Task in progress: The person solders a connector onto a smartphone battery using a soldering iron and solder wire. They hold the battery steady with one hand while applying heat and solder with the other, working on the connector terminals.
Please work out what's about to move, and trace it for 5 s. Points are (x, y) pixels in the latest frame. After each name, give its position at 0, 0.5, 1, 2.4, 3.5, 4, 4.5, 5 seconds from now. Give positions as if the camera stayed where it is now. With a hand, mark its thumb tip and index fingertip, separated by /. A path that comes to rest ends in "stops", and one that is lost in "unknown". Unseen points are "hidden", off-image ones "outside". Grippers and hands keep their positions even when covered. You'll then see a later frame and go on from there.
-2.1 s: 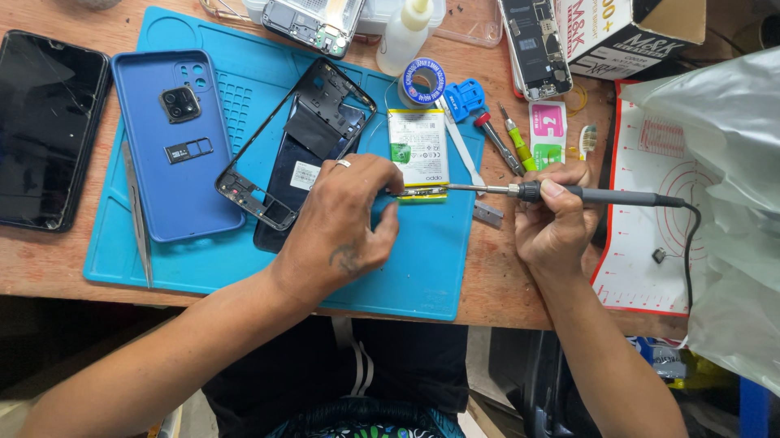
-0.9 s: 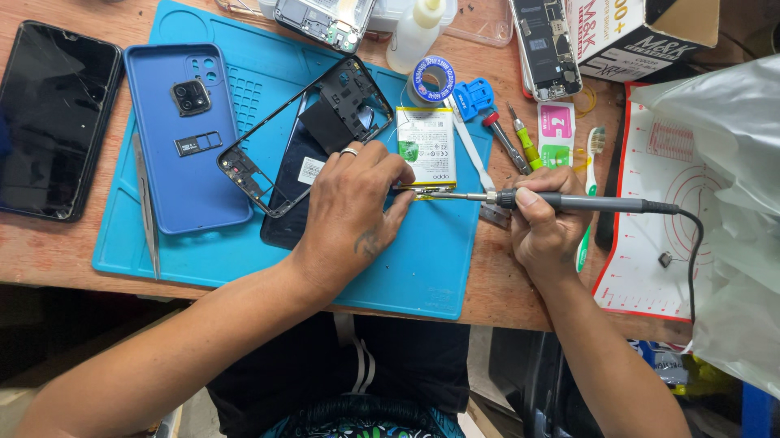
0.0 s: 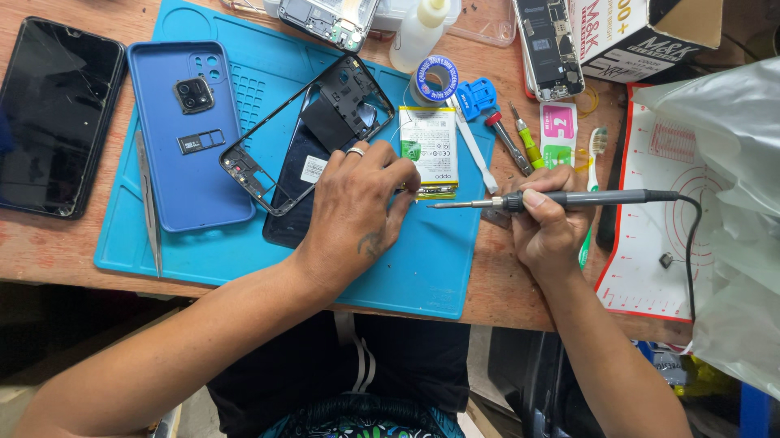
grey soldering iron: (556, 200) (568, 195) (555, 205) (556, 222) (548, 235) (552, 228) stops
left hand: (410, 195)/(410, 188) (394, 216)/(409, 212) (420, 198)/(410, 192) (418, 194)/(411, 182) (416, 193)/(409, 187) (412, 222)/(399, 204) (410, 199)/(417, 192) (418, 200)/(417, 194)
right hand: (531, 196)/(540, 194) (556, 189)/(563, 190) (535, 199)/(547, 198) (528, 209)/(539, 207) (519, 216)/(536, 219) (524, 211)/(539, 216) stops

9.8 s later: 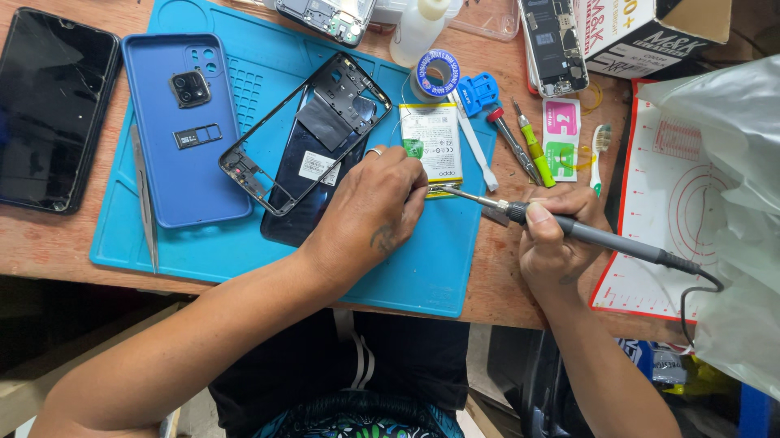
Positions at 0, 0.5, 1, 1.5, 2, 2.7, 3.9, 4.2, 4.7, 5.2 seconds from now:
grey soldering iron: (562, 225) (558, 227) (548, 244) (537, 253) (544, 248) (535, 256) (543, 245) (576, 229) (681, 219) (647, 231)
left hand: (423, 194)/(417, 185) (417, 203)/(420, 198) (410, 207)/(415, 200) (400, 213)/(414, 200) (402, 209)/(412, 200) (403, 210)/(412, 202) (400, 213)/(409, 203) (400, 215)/(408, 205) (402, 211)/(414, 199) (408, 208)/(413, 199)
right hand: (535, 208)/(549, 210) (528, 210)/(542, 212) (516, 223)/(529, 223) (507, 231)/(519, 230) (514, 226)/(527, 227) (506, 233)/(521, 233) (517, 221)/(532, 227) (555, 208)/(565, 211) (733, 230)/(710, 220) (707, 233)/(688, 231)

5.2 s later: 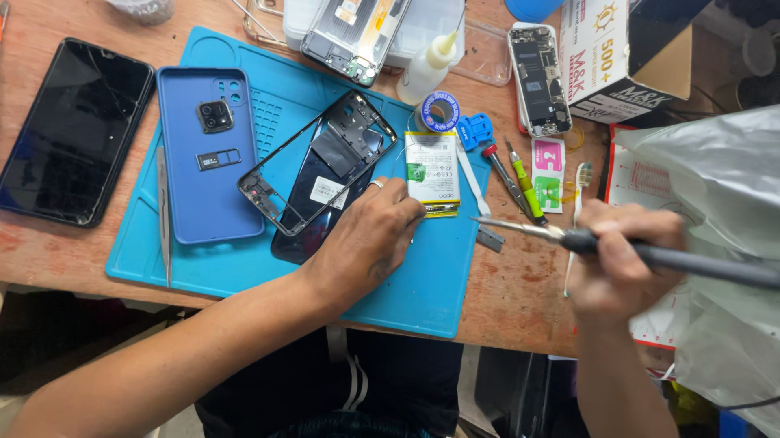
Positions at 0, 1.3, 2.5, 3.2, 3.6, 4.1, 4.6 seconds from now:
grey soldering iron: (628, 251) (545, 228) (487, 223) (581, 220) (575, 237) (547, 235) (546, 235)
left hand: (413, 227)/(417, 218) (425, 221)/(416, 218) (429, 233)/(431, 226) (418, 218)/(418, 212) (418, 219)/(411, 217) stops
right hand: (678, 252)/(664, 250) (522, 214)/(532, 219) (448, 233)/(469, 221) (573, 244)/(592, 191) (559, 228)/(573, 225) (530, 226)/(543, 226) (529, 226)/(543, 226)

